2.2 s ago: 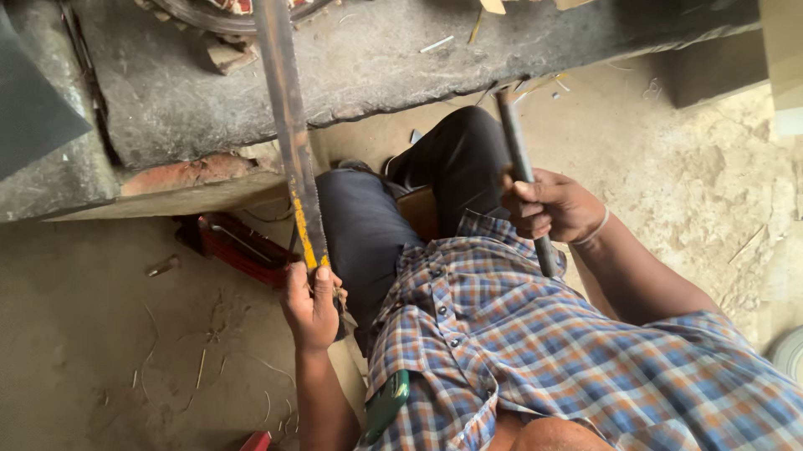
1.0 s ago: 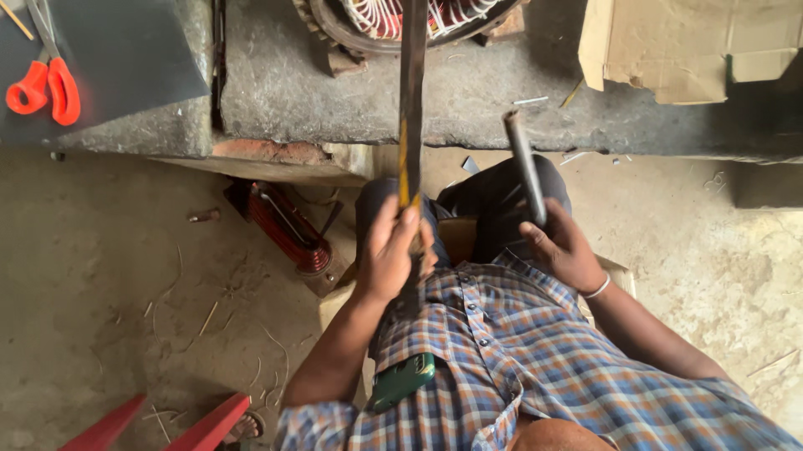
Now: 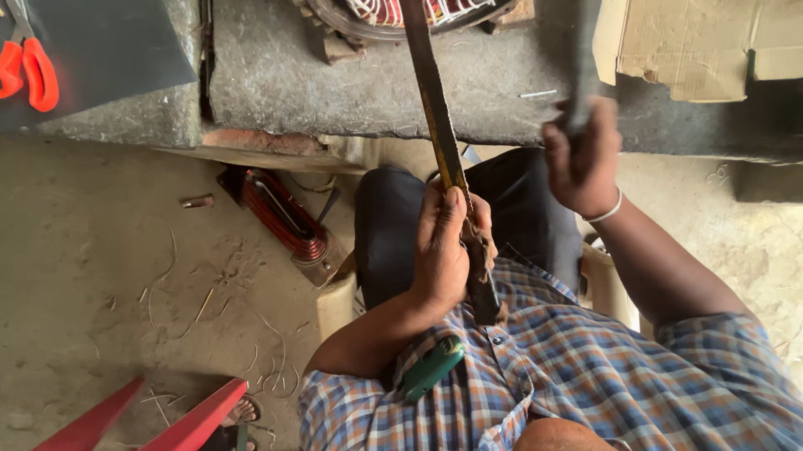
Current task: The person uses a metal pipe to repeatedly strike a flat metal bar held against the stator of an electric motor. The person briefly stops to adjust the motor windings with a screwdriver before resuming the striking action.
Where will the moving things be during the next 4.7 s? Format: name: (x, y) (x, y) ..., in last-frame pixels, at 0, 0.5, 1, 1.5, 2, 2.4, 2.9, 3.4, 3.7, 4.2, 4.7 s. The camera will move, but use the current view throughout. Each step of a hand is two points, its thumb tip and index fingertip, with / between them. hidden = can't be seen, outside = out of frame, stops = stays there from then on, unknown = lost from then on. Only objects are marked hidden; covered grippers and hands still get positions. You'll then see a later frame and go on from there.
flat metal bar with yellow paint: (444, 140) (446, 147) (450, 147) (435, 137) (443, 137) (443, 139) (436, 137) (436, 140) (436, 122) (432, 90) (439, 82)
grey metal pipe: (582, 63) (568, 63) (492, 90) (692, 91) (539, 73) (516, 71) (613, 62) (589, 69) (570, 99) (512, 75) (673, 60)
left hand: (453, 193)/(467, 195) (454, 200)/(464, 205) (451, 187)/(467, 198) (436, 179)/(452, 190) (440, 173)/(459, 183) (439, 171)/(459, 180) (434, 179)/(453, 179) (438, 180)/(451, 190) (428, 149)/(450, 159) (433, 119)/(452, 129) (440, 104)/(456, 119)
right hand: (553, 124)/(565, 107) (539, 134)/(556, 114) (513, 135)/(524, 130) (592, 124)/(617, 101) (541, 129)/(556, 105) (532, 126)/(544, 104) (560, 102)/(587, 72) (568, 115)/(589, 107) (533, 111)/(559, 84) (525, 124)/(540, 108) (588, 103)/(610, 92)

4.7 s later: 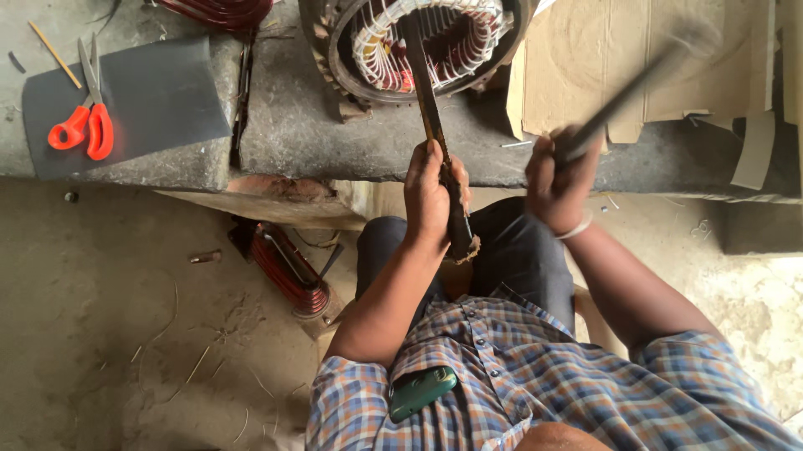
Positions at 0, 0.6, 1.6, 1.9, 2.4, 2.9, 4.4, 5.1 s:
grey metal pipe: (612, 106) (544, 101) (486, 136) (485, 128) (534, 109) (481, 123) (546, 107) (479, 138)
left hand: (432, 142)/(446, 155) (442, 146)/(452, 153) (433, 137)/(445, 149) (435, 132)/(451, 145) (439, 132)/(453, 141) (431, 135)/(448, 149) (425, 135)/(445, 152) (423, 159)/(442, 175)
right hand: (552, 142)/(569, 133) (529, 159)/(538, 147) (502, 173)/(510, 151) (500, 173)/(509, 157) (515, 149)/(527, 142) (505, 169)/(511, 153) (524, 143)/(530, 139) (505, 182)/(510, 165)

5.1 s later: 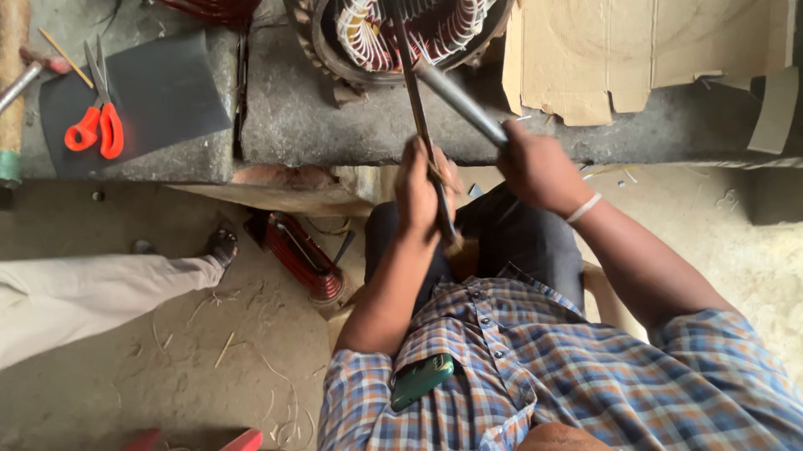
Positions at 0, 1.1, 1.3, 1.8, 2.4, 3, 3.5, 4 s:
flat metal bar with yellow paint: (418, 110) (429, 139) (429, 141) (433, 150) (426, 148) (422, 149) (415, 144) (434, 160)
grey metal pipe: (474, 115) (557, 88) (519, 131) (579, 77) (582, 73) (646, 94) (461, 119) (540, 131)
left hand: (413, 140)/(435, 154) (434, 173)/(445, 173) (432, 174)/(445, 172) (434, 185)/(448, 187) (424, 181)/(441, 176) (419, 184)/(435, 180) (412, 181)/(426, 183) (433, 205)/(447, 204)
right hand: (502, 159)/(506, 141) (524, 139)/(537, 134) (507, 144)/(509, 135) (531, 120)/(545, 121) (546, 113)/(559, 106) (560, 110)/(562, 104) (496, 153)/(497, 142) (525, 170)/(534, 164)

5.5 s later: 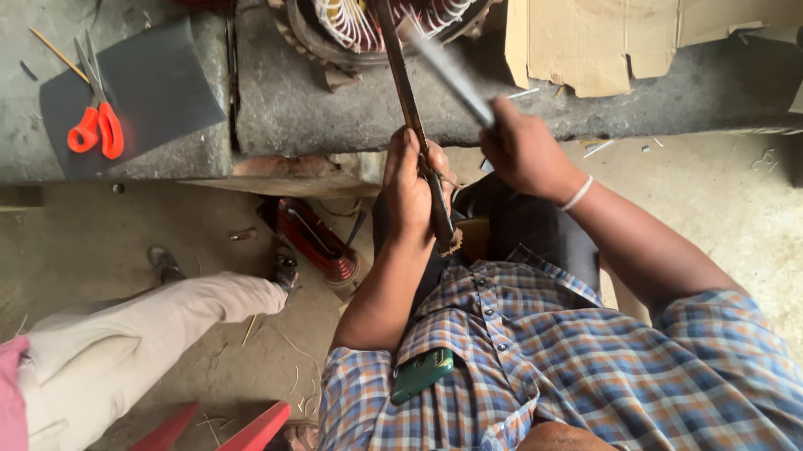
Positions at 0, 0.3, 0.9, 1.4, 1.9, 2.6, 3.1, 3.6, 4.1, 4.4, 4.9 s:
flat metal bar with yellow paint: (409, 106) (409, 99) (414, 87) (416, 81) (421, 78) (416, 110) (414, 123) stops
grey metal pipe: (462, 88) (457, 96) (555, 71) (620, 79) (476, 95) (503, 84) (493, 109) (486, 101) (489, 97) (493, 91) (496, 84)
left hand: (405, 132)/(423, 142) (403, 124)/(420, 130) (412, 113)/(430, 118) (412, 106)/(428, 106) (418, 97)/(432, 101) (414, 143)/(429, 146) (414, 157)/(428, 159) (428, 149)/(435, 147) stops
right hand: (485, 134)/(494, 119) (489, 136)/(492, 125) (524, 119)/(538, 101) (531, 116)/(552, 95) (497, 142)/(507, 124) (494, 141)/(501, 124) (481, 135)/(498, 116) (489, 154)/(505, 139) (494, 151)/(508, 140) (494, 147)/(508, 136) (498, 140)/(509, 129)

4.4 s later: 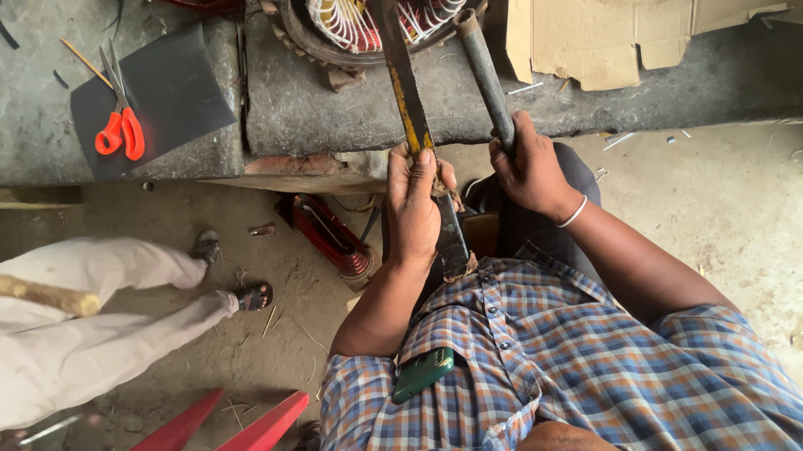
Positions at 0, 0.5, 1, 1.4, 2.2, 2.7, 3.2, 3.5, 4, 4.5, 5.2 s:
flat metal bar with yellow paint: (415, 125) (413, 124) (409, 120) (399, 105) (398, 90) (403, 90) (413, 85) (413, 87) (417, 79) (412, 82) (408, 88)
grey metal pipe: (491, 88) (494, 81) (553, 70) (503, 63) (485, 70) (536, 107) (573, 76) (493, 75) (504, 77) (554, 77) (501, 72)
left hand: (422, 152)/(433, 149) (419, 151)/(430, 146) (411, 142)/(423, 146) (396, 125)/(411, 124) (396, 109)/(410, 109) (400, 105)/(415, 109) (415, 103)/(424, 101) (414, 103)/(423, 104) (418, 95)/(425, 95) (412, 97)/(423, 100) (408, 105)/(418, 106)
right hand: (493, 145)/(507, 133) (497, 137)/(507, 126) (507, 120)/(522, 99) (491, 119)/(502, 107) (483, 130)/(491, 108) (492, 120)/(508, 104) (494, 126)/(512, 107) (494, 133)/(502, 117) (501, 134)/(507, 118) (518, 114)/(531, 97) (500, 125)/(506, 104)

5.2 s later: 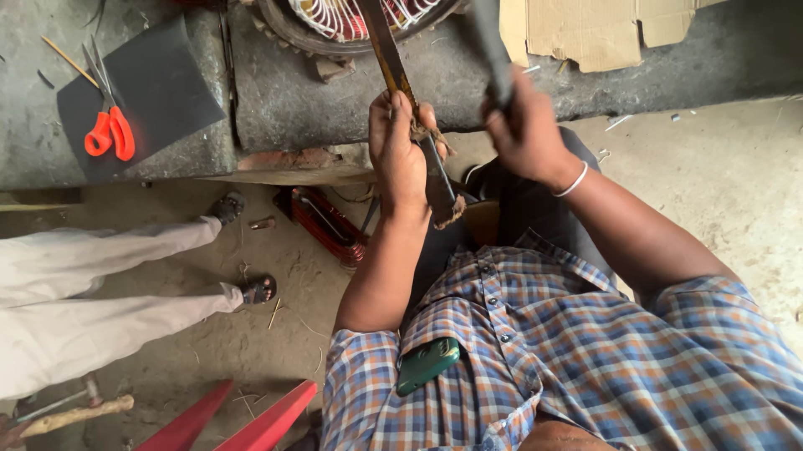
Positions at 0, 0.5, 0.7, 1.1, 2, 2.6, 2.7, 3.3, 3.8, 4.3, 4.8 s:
flat metal bar with yellow paint: (397, 79) (403, 95) (394, 90) (396, 99) (395, 87) (400, 115) (400, 117) (400, 137) (401, 137) (403, 154) (400, 171)
grey metal pipe: (494, 56) (584, 55) (485, 65) (559, 51) (441, 76) (549, 53) (579, 69) (468, 66) (440, 83) (447, 84) (492, 61)
left hand: (397, 96)/(408, 97) (402, 110)/(415, 111) (394, 106)/(409, 106) (399, 117)/(412, 120) (394, 99)/(409, 101) (402, 140)/(421, 145) (401, 145)/(419, 147) (399, 168)/(419, 164) (400, 170)/(419, 163) (407, 193)/(427, 201) (404, 220)/(421, 213)
right hand: (495, 113)/(500, 90) (518, 98)/(531, 80) (491, 122)/(496, 108) (509, 95)/(526, 87) (481, 112)/(480, 106) (506, 106)/(515, 90) (494, 112)/(512, 86) (486, 121)/(490, 102) (478, 114)/(480, 93) (474, 127)/(485, 108) (489, 111)/(497, 97)

